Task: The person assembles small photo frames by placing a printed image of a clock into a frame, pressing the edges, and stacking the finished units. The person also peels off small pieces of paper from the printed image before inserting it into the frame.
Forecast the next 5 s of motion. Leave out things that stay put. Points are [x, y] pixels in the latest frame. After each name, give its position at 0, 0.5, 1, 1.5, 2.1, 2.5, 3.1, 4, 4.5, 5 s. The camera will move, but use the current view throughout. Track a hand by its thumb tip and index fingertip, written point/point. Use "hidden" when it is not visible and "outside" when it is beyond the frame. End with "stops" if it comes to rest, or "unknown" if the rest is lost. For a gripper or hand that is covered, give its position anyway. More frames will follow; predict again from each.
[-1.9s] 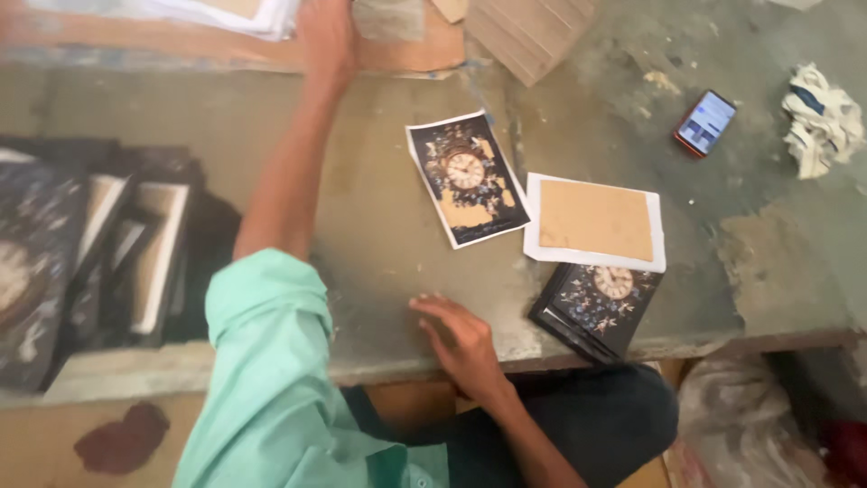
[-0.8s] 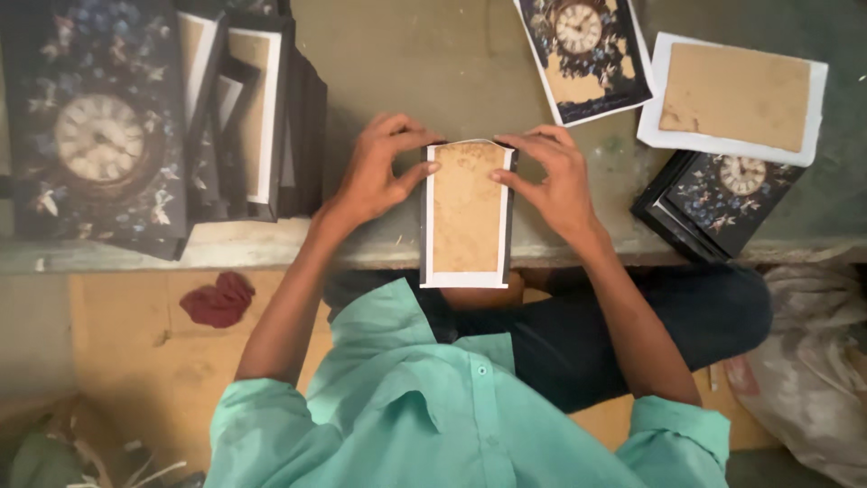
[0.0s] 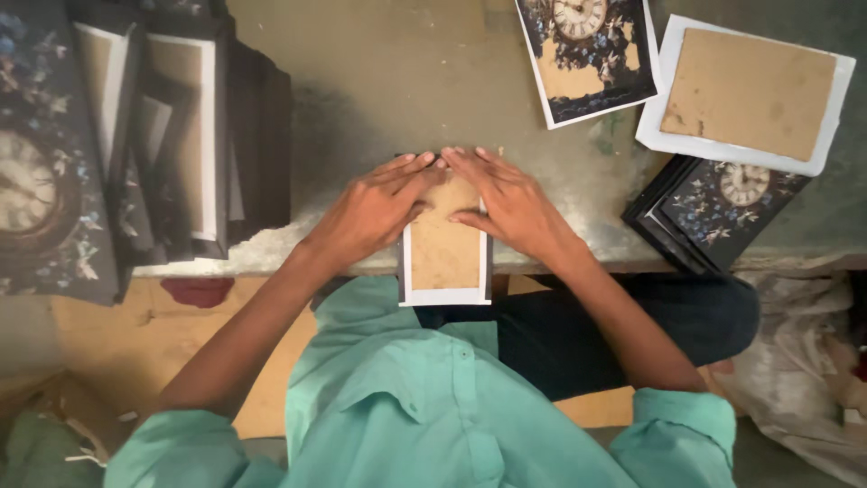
cardboard panel wrapped in black printed paper: [446, 230] [450, 236] [457, 238] [457, 238] [457, 225] [506, 175] [476, 213] [479, 218] [476, 221] [485, 218]
left hand: [426, 207]/[442, 168] [423, 207]/[440, 186] [434, 28]/[430, 5] [507, 72]/[519, 27] [498, 130]/[456, 139] [447, 223]/[449, 194] [431, 149]/[454, 148] [431, 146]/[459, 164] [447, 158]/[454, 162] [440, 170]/[454, 153]
right hand: [452, 221]/[451, 150] [453, 219]/[451, 175] [444, 241]/[441, 193] [456, 250]/[540, 164] [469, 242]/[544, 159] [571, 155]/[583, 111] [548, 158]/[525, 146] [552, 153]/[523, 159] [523, 170]/[513, 162] [527, 174]/[524, 147]

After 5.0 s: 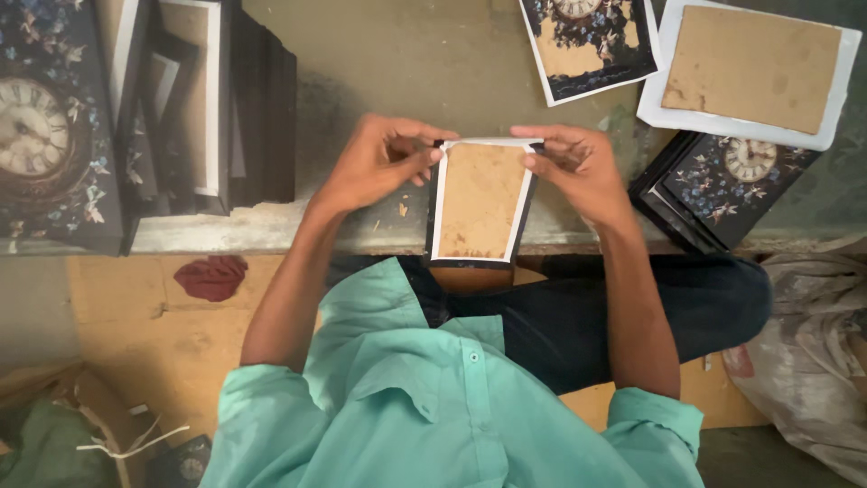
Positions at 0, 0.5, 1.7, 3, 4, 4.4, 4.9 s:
cardboard panel wrapped in black printed paper: [482, 202] [456, 212] [459, 212] [459, 212] [265, 340] [302, 338] [472, 241]
left hand: [438, 156]/[451, 140] [450, 192]/[468, 141] [534, 90]/[565, 50] [387, 178]/[416, 134] [272, 348]/[249, 371] [352, 350]/[355, 353] [413, 350]/[360, 283]
right hand: [522, 160]/[519, 134] [499, 173]/[516, 150] [456, 217]/[548, 137] [669, 208]/[649, 208] [323, 281]/[332, 210] [462, 180]/[524, 143] [509, 245]/[516, 210]

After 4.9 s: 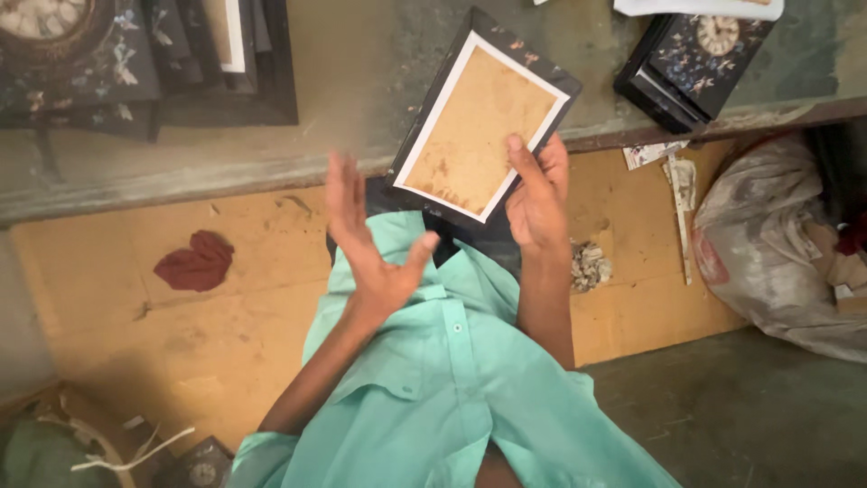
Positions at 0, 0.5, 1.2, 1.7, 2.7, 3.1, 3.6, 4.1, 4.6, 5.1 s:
cardboard panel wrapped in black printed paper: [481, 126] [311, 73] outside stops
clock print sheet with white border: outside outside outside outside [441, 46] [450, 46] [445, 52] stops
left hand: [439, 240]/[378, 176] [288, 193]/[239, 175] [359, 113]/[353, 87] outside [444, 94]/[467, 59] [433, 88]/[474, 56] [428, 92]/[469, 61] stops
right hand: [511, 144]/[512, 113] [524, 154]/[531, 137] [509, 15]/outside [538, 1]/outside [487, 102]/[490, 89] [496, 98]/[492, 70] [475, 115]/[478, 97] [490, 134]/[491, 122] [465, 112]/[468, 101] [471, 131]/[471, 119]

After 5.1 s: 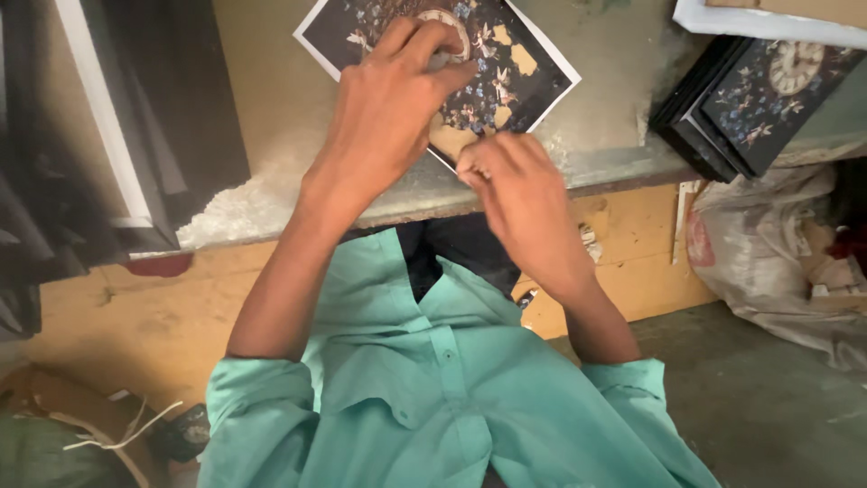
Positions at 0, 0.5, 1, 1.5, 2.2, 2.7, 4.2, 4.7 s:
left hand: [420, 99]/[467, 69] [419, 104]/[466, 73] [401, 70]/[426, 33] [399, 78]/[427, 44] [403, 75]/[427, 40] [400, 76]/[425, 40] [391, 73]/[418, 40] [392, 69]/[421, 31]
right hand: [469, 167]/[470, 154] [467, 157]/[469, 147] [443, 129]/[436, 115] [436, 126]/[435, 109] [435, 141]/[424, 115] [431, 142]/[428, 123] [469, 159]/[448, 137] [506, 136]/[484, 113]

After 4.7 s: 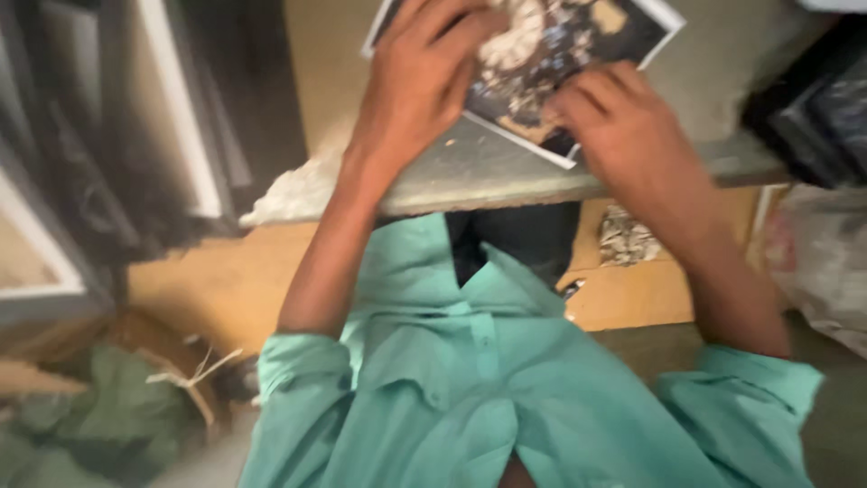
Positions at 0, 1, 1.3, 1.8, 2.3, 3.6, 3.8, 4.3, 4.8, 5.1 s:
clock print sheet with white border: [522, 47] [512, 47] [516, 47] [511, 46] [509, 44] [495, 49] stops
left hand: [464, 56]/[501, 17] [459, 61]/[497, 29] [461, 60]/[497, 30] [459, 65]/[496, 34] [457, 60]/[495, 31] [454, 66]/[488, 34] [455, 68]/[487, 37] [452, 66]/[489, 32] stops
right hand: [576, 132]/[555, 107] [557, 121]/[561, 99] [601, 99]/[598, 81] [554, 141]/[550, 118] [601, 57]/[606, 37] [594, 65]/[595, 41] [591, 41]/[588, 22] [591, 65]/[563, 31] [552, 31]/[544, 4] outside

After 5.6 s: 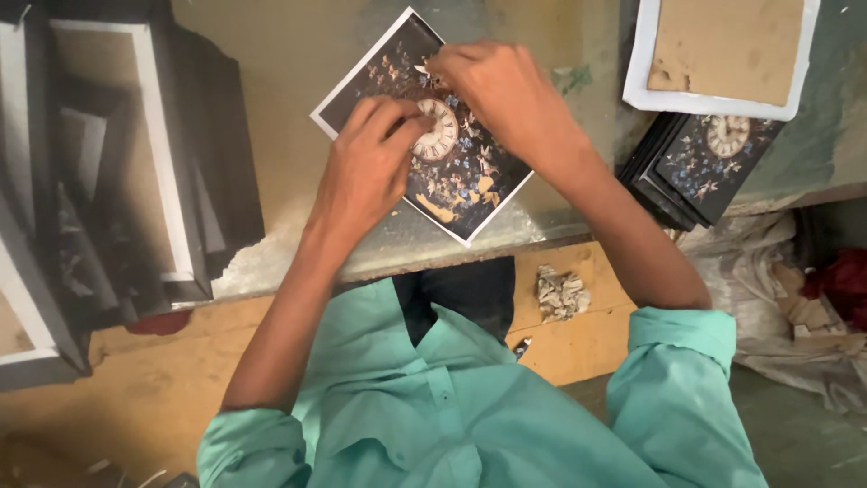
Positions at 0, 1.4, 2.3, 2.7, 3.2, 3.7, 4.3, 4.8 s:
clock print sheet with white border: [435, 130] [435, 133] [433, 134] [431, 137] [426, 147] [423, 145] [426, 141] [437, 149]
left hand: [401, 151]/[428, 122] [399, 152]/[428, 121] [397, 152]/[425, 121] [397, 153]/[424, 125] [398, 154]/[427, 125] [409, 145]/[420, 121] [390, 206]/[395, 171] [384, 202]/[356, 156]
right hand: [457, 84]/[438, 66] [445, 75]/[438, 60] [438, 81]/[439, 64] [455, 90]/[447, 77] [479, 148]/[465, 144] [496, 137]/[498, 136] [457, 180]/[447, 162] [416, 217]/[397, 188]

